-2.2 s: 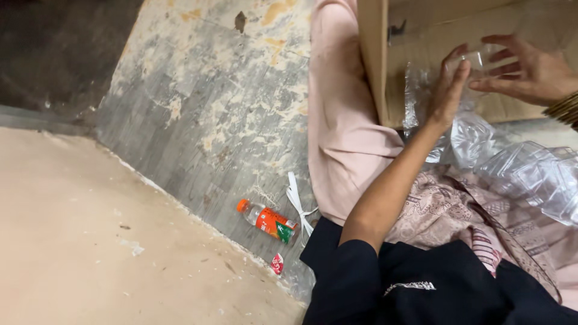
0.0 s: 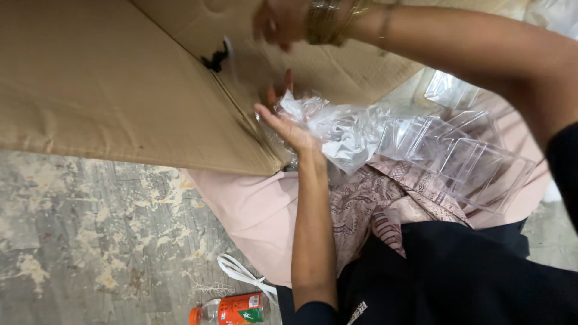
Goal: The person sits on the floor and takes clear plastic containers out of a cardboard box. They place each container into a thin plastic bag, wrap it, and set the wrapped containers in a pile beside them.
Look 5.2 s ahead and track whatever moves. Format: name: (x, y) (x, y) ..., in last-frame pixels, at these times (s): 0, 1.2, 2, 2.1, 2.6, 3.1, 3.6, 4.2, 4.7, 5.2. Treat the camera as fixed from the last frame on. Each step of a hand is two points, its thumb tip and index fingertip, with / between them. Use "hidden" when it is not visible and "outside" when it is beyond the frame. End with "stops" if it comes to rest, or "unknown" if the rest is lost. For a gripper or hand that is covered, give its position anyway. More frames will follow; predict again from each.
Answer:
bunch of thin clear plastic bags: (330, 131) (333, 142) (335, 142) (336, 143) (333, 141) (333, 141) (333, 142) (332, 144) (332, 145) (328, 148)
clear plastic container: (266, 81) (315, 90) (318, 99) (320, 100) (318, 99) (319, 97) (320, 96) (318, 98) (326, 96) (339, 93)
left hand: (258, 104)/(269, 81) (269, 97)/(295, 56) (280, 104)/(301, 70) (282, 102)/(301, 68) (278, 99)/(301, 66) (277, 97)/(300, 69) (280, 94)/(301, 64) (277, 88)/(304, 64) (294, 83)/(307, 65) (288, 87)/(308, 61)
right hand: (258, 37)/(243, 36) (327, 22)/(324, 6) (329, 122)/(296, 70) (329, 124)/(296, 70) (328, 125)/(294, 71) (327, 125)/(296, 67) (324, 121)/(298, 61) (323, 128)/(295, 67) (329, 128)/(300, 68) (340, 94)/(323, 59)

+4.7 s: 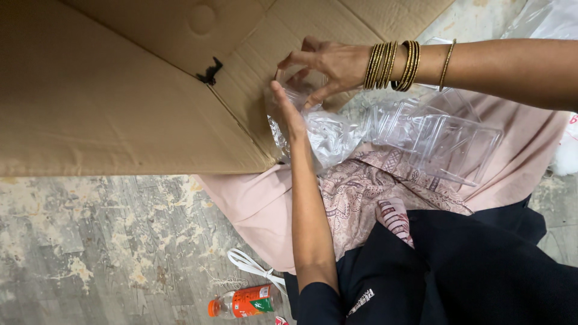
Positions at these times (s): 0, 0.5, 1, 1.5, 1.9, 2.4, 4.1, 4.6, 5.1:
large open cardboard box: (188, 72) (188, 72) (188, 72) (188, 72) (188, 72) (188, 72) (274, 51) (142, 192) outside
bunch of thin clear plastic bags: (318, 134) (314, 136) (313, 137) (313, 134) (305, 140) (327, 92) (189, 197) (283, 229) (264, 275)
clear plastic container: (298, 86) (310, 82) (467, 32) (457, 53) (449, 71) stops
clear plastic lid: (344, 70) (344, 70) (344, 70) (344, 71) (369, 25) hidden hidden hidden hidden
left hand: (272, 79)/(288, 63) (267, 84)/(286, 58) (298, 77)/(302, 73) (300, 77)/(305, 73) (300, 77)/(292, 73) (380, 18)/(359, 9) (181, 139)/(202, 153) (239, 237)/(235, 223) (194, 308)/(183, 286)
right hand: (303, 114)/(272, 64) (307, 82)/(294, 54) (477, 44)/(464, 19) (377, 90)/(356, 68) outside (360, 42)/(347, 33) unknown

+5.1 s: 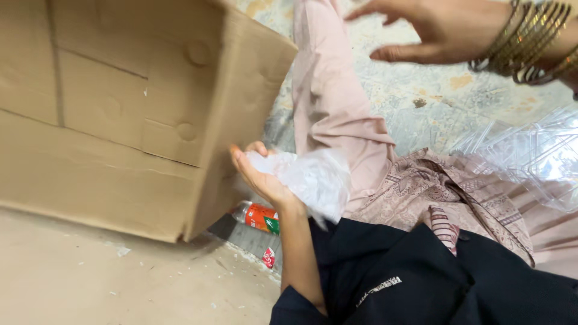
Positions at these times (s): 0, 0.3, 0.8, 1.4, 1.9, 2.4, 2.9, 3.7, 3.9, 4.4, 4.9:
large open cardboard box: (135, 113) (136, 73) (144, 75) (302, 77) stops
bunch of thin clear plastic bags: (303, 179) (171, 151) (145, 181) (242, 156) (373, 149) (399, 154) (392, 155) (438, 164) (472, 174) (468, 179) (464, 171)
clear plastic container: outside outside outside outside outside (554, 130) outside stops
stack of clear plastic containers: (528, 153) (528, 153) (528, 153) (528, 153) (528, 153) (518, 170) (519, 166) (574, 156) stops
left hand: (240, 155)/(239, 139) (207, 75)/(155, 61) (190, 124)/(165, 135) (342, 138)/(328, 141) (420, 142)/(421, 121) (460, 183)/(440, 140) (463, 165)/(448, 140) (470, 138)/(474, 126) (491, 148)/(507, 141) (508, 167)/(495, 166) (516, 169)/(504, 169)
right hand: (378, 61)/(359, 19) (456, 132)/(427, 113) (522, 177)/(501, 153) outside outside (526, 150)/outside outside outside (520, 208)/outside (520, 184)/(522, 185) (521, 191)/(525, 181)

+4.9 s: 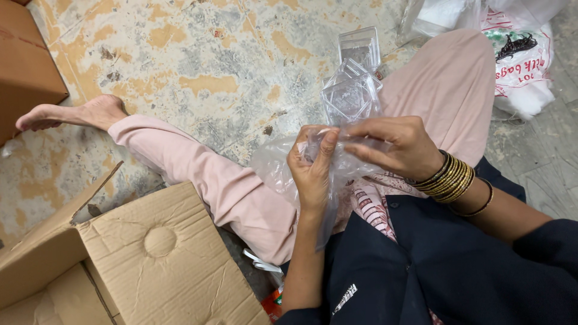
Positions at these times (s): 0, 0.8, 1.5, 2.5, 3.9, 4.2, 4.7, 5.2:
bunch of thin clear plastic bags: (312, 167) (305, 163) (311, 162) (329, 159) (328, 169) (364, 161) (342, 139) (344, 151)
left hand: (334, 136)/(331, 139) (338, 143)/(334, 146) (349, 137)/(343, 139) (349, 141)/(350, 139) (353, 149)/(339, 154) (357, 149)/(359, 142) (331, 151)/(313, 155) (337, 152)/(320, 136)
right hand: (354, 143)/(351, 133) (348, 145)/(351, 139) (364, 143)/(363, 129) (371, 140)/(361, 130) (373, 153)/(371, 146) (423, 108)/(418, 119) (385, 123)/(378, 120) (369, 137)/(365, 135)

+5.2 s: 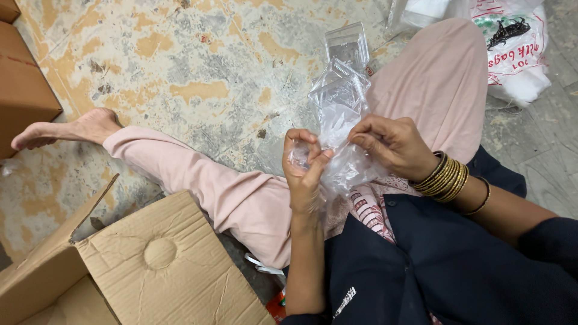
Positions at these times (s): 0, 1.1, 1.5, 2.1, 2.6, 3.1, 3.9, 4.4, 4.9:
bunch of thin clear plastic bags: (334, 153) (328, 158) (335, 168) (341, 168) (311, 154) (279, 150) (303, 160) (333, 152) (343, 150)
thin clear plastic bag: hidden hidden hidden hidden (378, 139) (349, 137) (379, 170) hidden hidden
left hand: (327, 155)/(309, 140) (330, 148)/(323, 152) (331, 143)/(332, 145) (344, 146)/(340, 152) (345, 155)/(347, 143) (337, 108)/(320, 92) (343, 126)/(346, 121) (327, 140)/(316, 114) (330, 137)/(326, 116)
right hand: (358, 138)/(355, 136) (349, 140)/(345, 135) (352, 142)/(351, 135) (360, 139)/(360, 131) (412, 124)/(403, 103) (372, 127)/(365, 97) (399, 117)/(394, 124) unknown

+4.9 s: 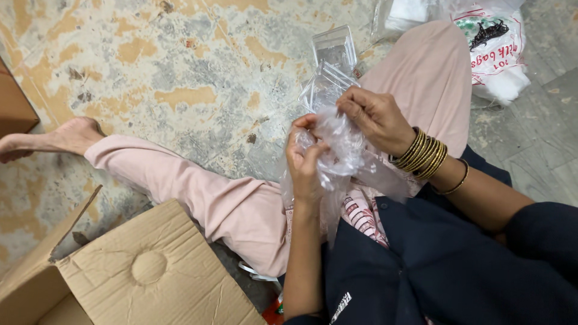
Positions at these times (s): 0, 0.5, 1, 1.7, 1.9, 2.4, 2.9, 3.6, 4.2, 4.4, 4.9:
bunch of thin clear plastic bags: (334, 153) (335, 163) (323, 165) (283, 129) (285, 142) (301, 148) (317, 142) (323, 135) (327, 138) stops
thin clear plastic bag: hidden hidden (366, 125) (334, 129) (330, 136) (351, 159) (437, 2) hidden hidden hidden hidden
left hand: (321, 140)/(316, 120) (322, 128)/(320, 135) (340, 143)/(340, 141) (321, 97)/(313, 91) (313, 106)/(315, 101) (327, 116)/(327, 117) (314, 138)/(303, 107) (315, 124)/(312, 103) (325, 123)/(321, 116) (324, 123)/(323, 115) (317, 117)/(319, 121)
right hand: (341, 107)/(342, 112) (339, 126)/(339, 124) (388, 100)/(377, 89) (354, 102)/(346, 82) (352, 109)/(333, 98) (367, 113)/(360, 115) (416, 1)/outside (336, 111)/(337, 107) (337, 113)/(333, 108) (338, 112)/(336, 108) (339, 115)/(336, 112)

